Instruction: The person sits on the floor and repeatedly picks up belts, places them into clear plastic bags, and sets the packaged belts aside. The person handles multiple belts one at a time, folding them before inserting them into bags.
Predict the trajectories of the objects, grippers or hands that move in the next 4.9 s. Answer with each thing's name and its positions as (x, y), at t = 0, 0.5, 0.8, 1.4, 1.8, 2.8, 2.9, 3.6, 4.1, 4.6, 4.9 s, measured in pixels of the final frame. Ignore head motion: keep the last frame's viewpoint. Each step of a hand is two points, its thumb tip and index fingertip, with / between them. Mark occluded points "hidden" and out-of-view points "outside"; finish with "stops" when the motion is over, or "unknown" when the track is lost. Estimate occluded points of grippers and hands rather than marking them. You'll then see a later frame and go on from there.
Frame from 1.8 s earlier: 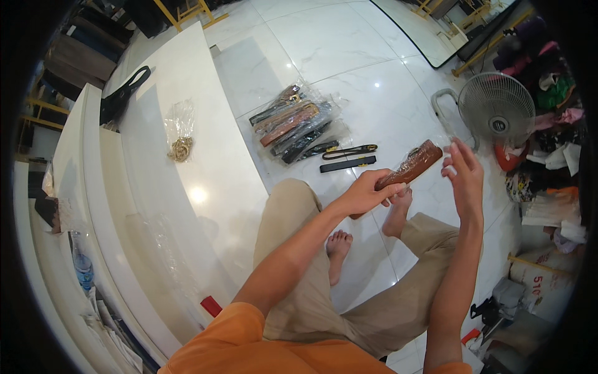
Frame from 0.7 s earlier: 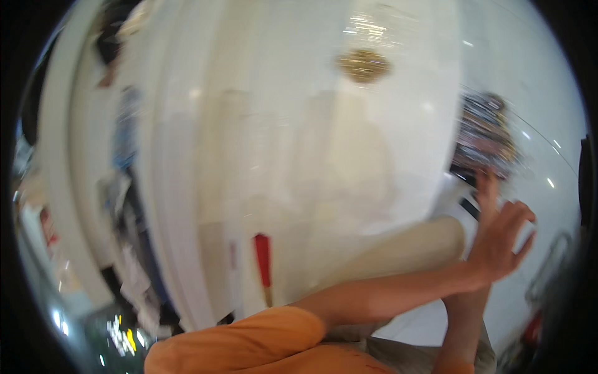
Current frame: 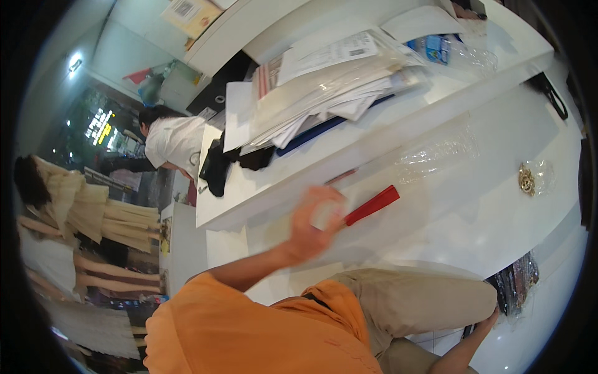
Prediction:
tan-brown belt in clear wrapper: hidden (509, 309) hidden hidden hidden (490, 304) stops
clear plastic bag: (432, 159) (432, 159) (432, 159) (432, 159) (432, 159) (432, 159) (445, 153) (479, 209) (483, 303) (460, 325) (477, 325)
left hand: (339, 208)/(338, 203) (207, 168)/(195, 167) (206, 170)/(202, 170) (215, 166)/(210, 168) (202, 167)/(206, 169) (440, 180)/(438, 150) (449, 165)/(444, 135) (490, 205)/(485, 198) (496, 293)/(503, 286) (445, 327)/(475, 342) (468, 320)/(498, 319)
right hand: (500, 301)/(493, 294) (521, 304)/(516, 300) (514, 309)/(508, 306) (514, 312)/(508, 309) (512, 313)/(506, 310) (499, 317)/(492, 315) (499, 319)/(492, 317) (504, 343)/(503, 339) (502, 333)/(513, 336) (480, 357)/(486, 353) (463, 365)/(484, 358)

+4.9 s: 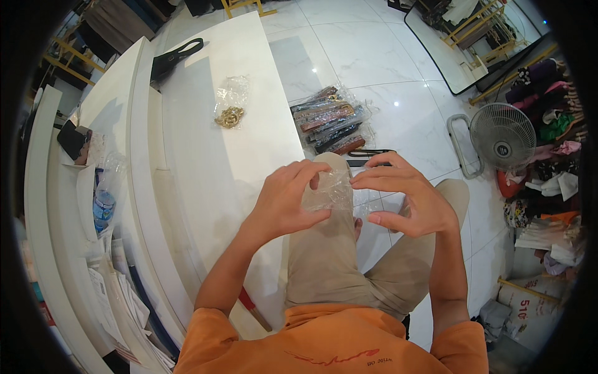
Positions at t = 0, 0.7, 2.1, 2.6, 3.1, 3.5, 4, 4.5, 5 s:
black belt with gold buckle: (366, 163) (366, 163) (366, 163) (378, 175) (440, 113) (484, 139) (429, 214) (417, 248) (403, 262)
clear plastic bag: (336, 194) (327, 184) hidden (233, 155) (361, 182) (374, 227) (389, 250) (398, 258) (398, 257)
left hand: (326, 212)/(328, 173) (318, 225)/(339, 173) (290, 156)/(288, 125) (247, 154)/(257, 111) (352, 183)/(382, 161) (371, 227)/(408, 200) (383, 242)/(414, 219) (391, 246)/(419, 231) (381, 238)/(415, 223)
right hand: (369, 215)/(363, 191) (359, 187)/(352, 190) (378, 162)/(379, 171) (377, 174)/(378, 177) (453, 109)/(447, 104) (479, 115)/(472, 104) (422, 197)/(413, 170) (420, 207)/(412, 177) (421, 201)/(410, 182)

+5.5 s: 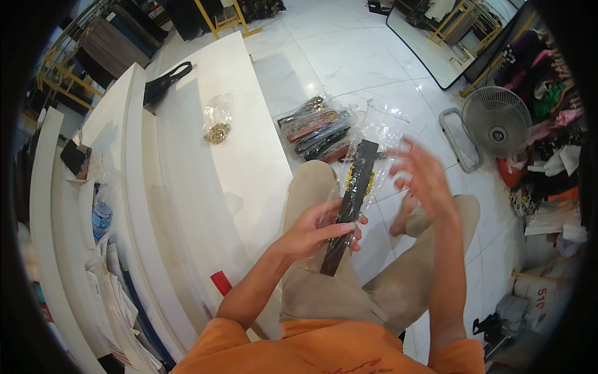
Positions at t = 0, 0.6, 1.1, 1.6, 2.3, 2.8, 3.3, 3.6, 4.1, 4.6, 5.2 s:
black belt with gold buckle: (350, 206) (350, 134) (315, 127) stops
dark brown belt with gold buckle: (364, 158) (364, 158) (364, 158) (364, 158) (399, 167) (421, 134) (422, 144) (423, 143) (473, 139) (428, 154) (366, 171)
clear plastic bag: (353, 196) (350, 134) (317, 126) stops
frosted plastic bag: hidden hidden hidden hidden (161, 208) (161, 208) (167, 220) (192, 192) (300, 197) (317, 207) (330, 211)
left hand: (350, 228)/(361, 207) (264, 150)/(267, 150) (273, 157)/(274, 161) (273, 157)/(273, 161) (273, 156)/(269, 157) (168, 211)/(152, 211) (175, 220)/(167, 216) (197, 191)/(181, 177) (277, 203)/(269, 171) (297, 212)/(296, 182) (326, 200)/(323, 177)
right hand: (407, 150)/(402, 139) (377, 122)/(376, 130) (330, 115)/(334, 123) (370, 156)/(372, 168) (408, 164)/(406, 166) (438, 131)/(436, 128) (438, 139)/(436, 135) (442, 136)/(439, 128) (502, 131)/(496, 104) (423, 151)/(430, 122) (363, 191)/(365, 162)

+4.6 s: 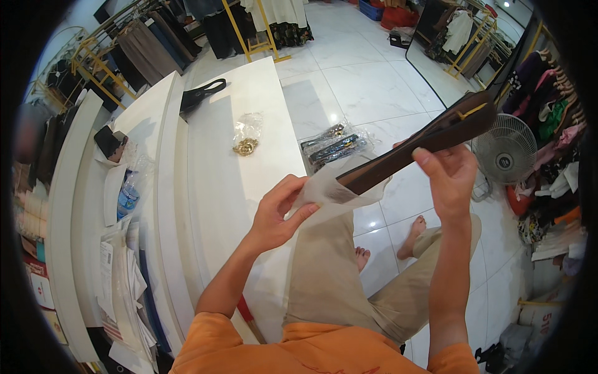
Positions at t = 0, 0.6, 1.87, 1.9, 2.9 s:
dark brown belt with gold buckle: (411, 150) (369, 165) (400, 193) (401, 190) (320, 141)
frosted plastic bag: (332, 192) (341, 199) (415, 184) (417, 181) (333, 131)
left hand: (314, 209)/(316, 183) (339, 197)/(338, 181) (406, 211)/(402, 191) (405, 208)/(401, 189) (328, 136)/(319, 139)
right hand: (415, 156)/(421, 134) (367, 182)/(370, 164) (442, 151)/(442, 136) (447, 151)/(446, 137) (345, 169)/(357, 186)

